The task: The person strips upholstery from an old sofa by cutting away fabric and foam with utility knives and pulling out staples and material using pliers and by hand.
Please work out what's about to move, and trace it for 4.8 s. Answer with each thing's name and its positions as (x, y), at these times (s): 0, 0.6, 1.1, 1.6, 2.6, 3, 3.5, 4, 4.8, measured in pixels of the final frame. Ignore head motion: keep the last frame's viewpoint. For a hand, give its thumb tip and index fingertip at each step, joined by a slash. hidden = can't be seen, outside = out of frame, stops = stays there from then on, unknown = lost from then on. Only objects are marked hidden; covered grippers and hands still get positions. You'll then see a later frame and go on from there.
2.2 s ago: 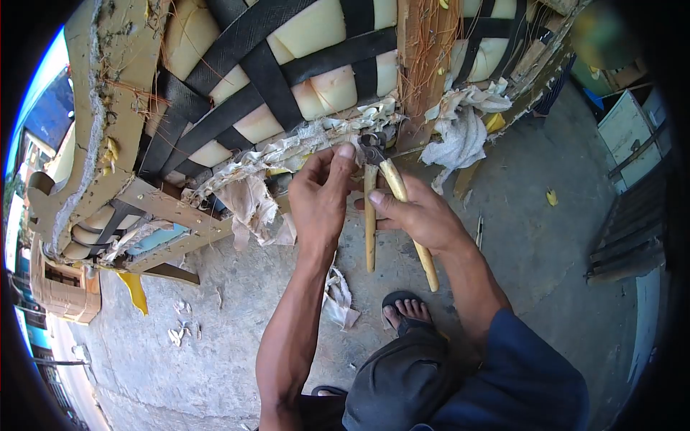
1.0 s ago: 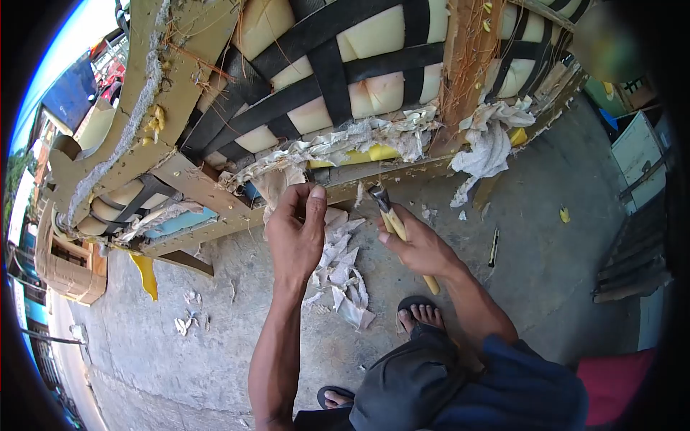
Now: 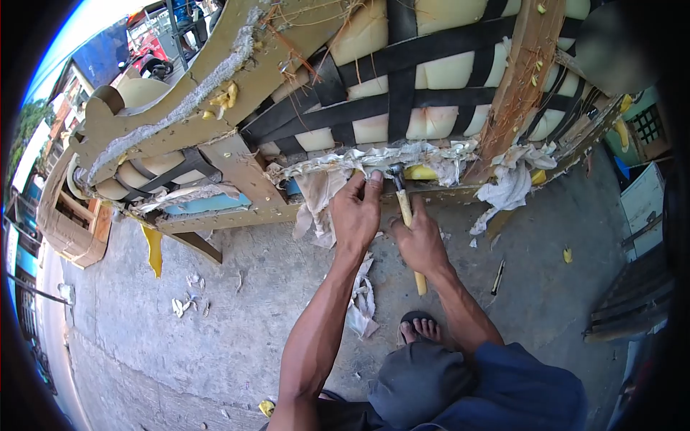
pincers with pale yellow handles: (408, 221) (387, 271) (438, 275) hidden hidden hidden hidden hidden hidden
wide grey upholstery fabric piece: hidden hidden hidden (306, 18) (421, 90) outside (469, 86) (487, 109) outside
torn whitish fabric strip: (318, 205) (332, 202) (329, 196) (274, 162) hidden hidden hidden hidden hidden
left hand: (374, 171)/(369, 188) (333, 203)/(337, 212) (333, 206)/(337, 219) (129, 189)/(135, 195) (106, 128)/(101, 159) (108, 121)/(93, 164) (104, 126)/(92, 163) (105, 119)/(96, 153) (109, 126)/(85, 176)
right hand: (396, 218)/(404, 206) (370, 269)/(368, 255) (428, 278)/(436, 263) (325, 240)/(308, 209) (312, 85)/(329, 94) outside (324, 68)/(332, 83) (337, 98)/(346, 115) outside

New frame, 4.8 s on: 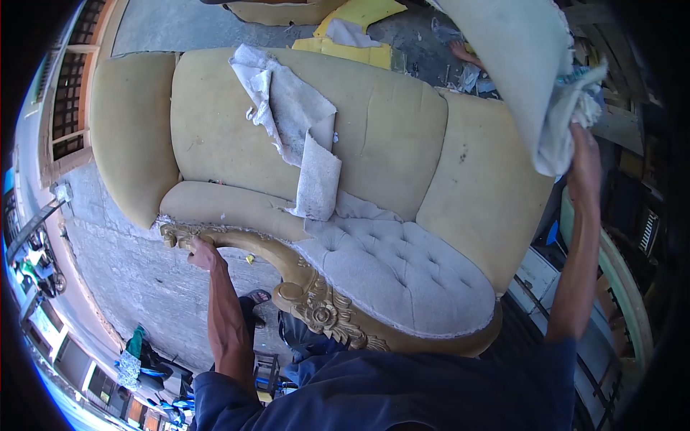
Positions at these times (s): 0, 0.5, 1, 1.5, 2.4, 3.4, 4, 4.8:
long stained grey fabric piece: (295, 124) (295, 124) (289, 137) (155, 38) (304, 39) stops
wide grey upholstery fabric piece: (528, 75) (383, 90) stops
left hand: (194, 234)/(192, 253) (367, 204)/(369, 197) (365, 223)/(357, 216) unknown
right hand: (573, 122)/(561, 115) (467, 312)/(477, 300) (444, 333)/(444, 332) (448, 334)/(448, 334) (437, 327)/(437, 326) (429, 333)/(428, 334) (423, 334)/(421, 338) (431, 317)/(429, 324)

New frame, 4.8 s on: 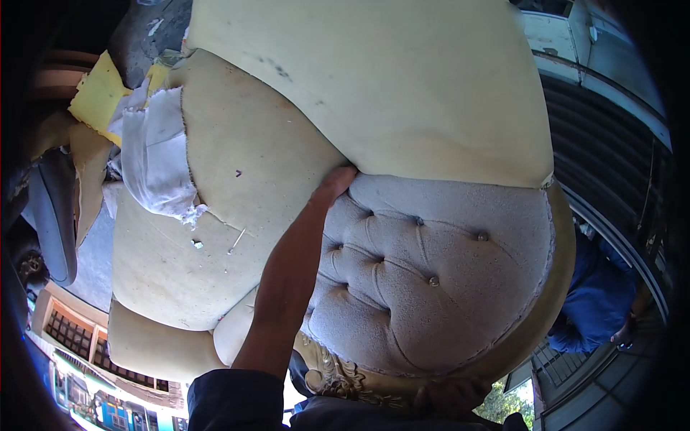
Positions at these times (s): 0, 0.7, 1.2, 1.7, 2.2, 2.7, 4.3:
wide grey upholstery fabric piece: (157, 154) (157, 154) (47, 237) hidden hidden hidden hidden
left hand: (359, 164)/(356, 167) (317, 194)/(306, 170) (43, 208)/(19, 200) (373, 352)/(364, 322) (470, 417)/(464, 396) outside (440, 418)/outside
right hand: (422, 379)/(430, 379) (420, 375)/(430, 377) (435, 397)/(441, 400) (458, 416)/(455, 413) (482, 421)/(468, 420) (378, 234)/(375, 236) (360, 154)/(361, 161)

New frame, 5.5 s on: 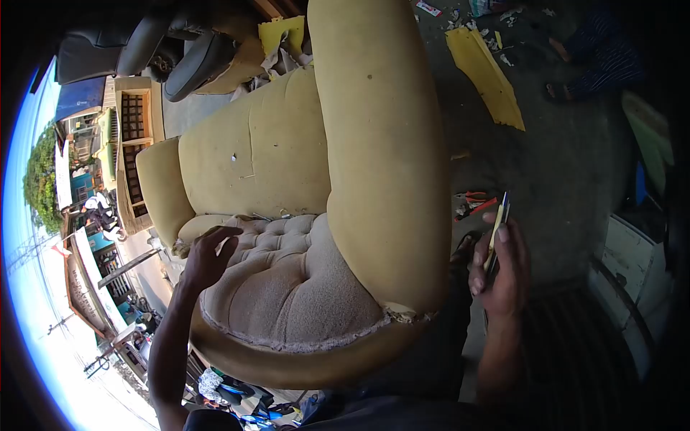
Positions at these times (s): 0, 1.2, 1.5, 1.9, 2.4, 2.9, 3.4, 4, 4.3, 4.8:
utility knife: (499, 226) (417, 228) (422, 224) (428, 226) (430, 224) (434, 241) (432, 244) (384, 217) (378, 208) (376, 206)
left hand: (233, 237)/(237, 229) (360, 241)/(363, 238) (362, 236)/(371, 234) (341, 238)/(340, 239) (361, 234)/(367, 235) (354, 230)/(363, 226) (345, 241)/(368, 235) (335, 257)/(346, 250) (360, 249)/(359, 249) (359, 263)/(358, 249)
right hand: (506, 221)/(483, 216) (403, 220)/(397, 234) (407, 221)/(399, 231) (404, 229)/(398, 237) (403, 222)/(402, 231) (407, 226)/(406, 234) (396, 228)/(400, 238) (364, 257)/(389, 202) (357, 260)/(381, 203) (361, 258)/(381, 196)

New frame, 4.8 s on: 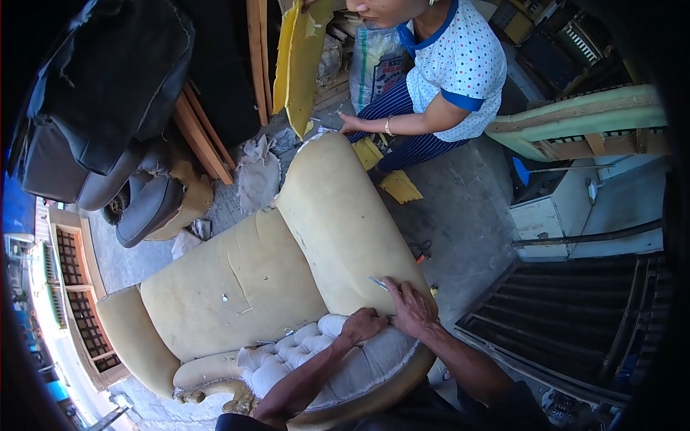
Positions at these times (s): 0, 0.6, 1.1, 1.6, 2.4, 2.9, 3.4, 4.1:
utility knife: (379, 283) (437, 274) (444, 296) (430, 273) (419, 235) stops
orange-handled pliers: hidden hidden hidden (416, 254) (401, 265) (436, 287) (445, 326) (445, 320)
left hand: (386, 317)/(375, 316) (391, 315)/(374, 314) (390, 315)/(372, 318) (375, 326)/(369, 318) (375, 306)/(367, 306) (381, 315)/(373, 317) (389, 317)/(371, 318) (387, 316)/(369, 319)
right hand: (389, 310)/(389, 273) (435, 287)/(435, 286) (450, 300)/(453, 295) (431, 270)/(433, 272) (405, 263)/(406, 257) (436, 294)/(435, 290) (457, 327)/(449, 318) (444, 327)/(456, 320)

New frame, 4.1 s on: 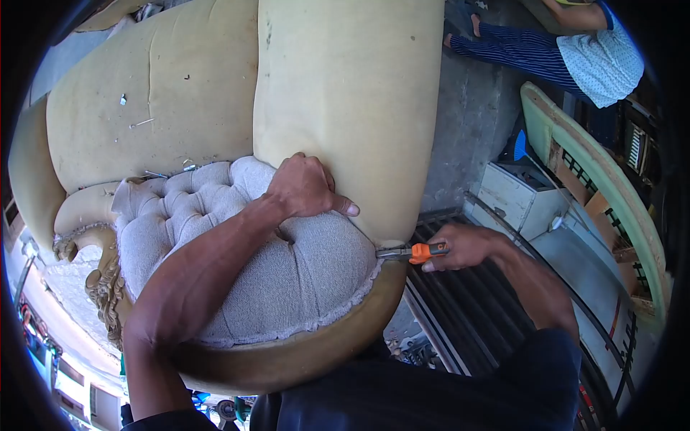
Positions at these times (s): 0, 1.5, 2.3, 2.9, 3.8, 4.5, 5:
orange-handled pliers: (418, 252) (402, 251) (402, 142) (412, 152) stops
black scissors: (390, 126) (390, 126) (390, 126) (381, 124) (420, 270) (396, 258) (399, 262)
left hand: (350, 208)/(317, 196) (376, 224)/(331, 204) (384, 205)/(373, 180) (365, 180)/(350, 167) (369, 222)/(327, 201) (377, 225)/(327, 190) (379, 223)/(328, 192)
right hand: (424, 269)/(438, 265) (419, 259)/(427, 247) (412, 141)/(415, 140) (393, 129)/(392, 125) (453, 287)/(446, 271) (425, 297)/(410, 265) (429, 298)/(408, 261)

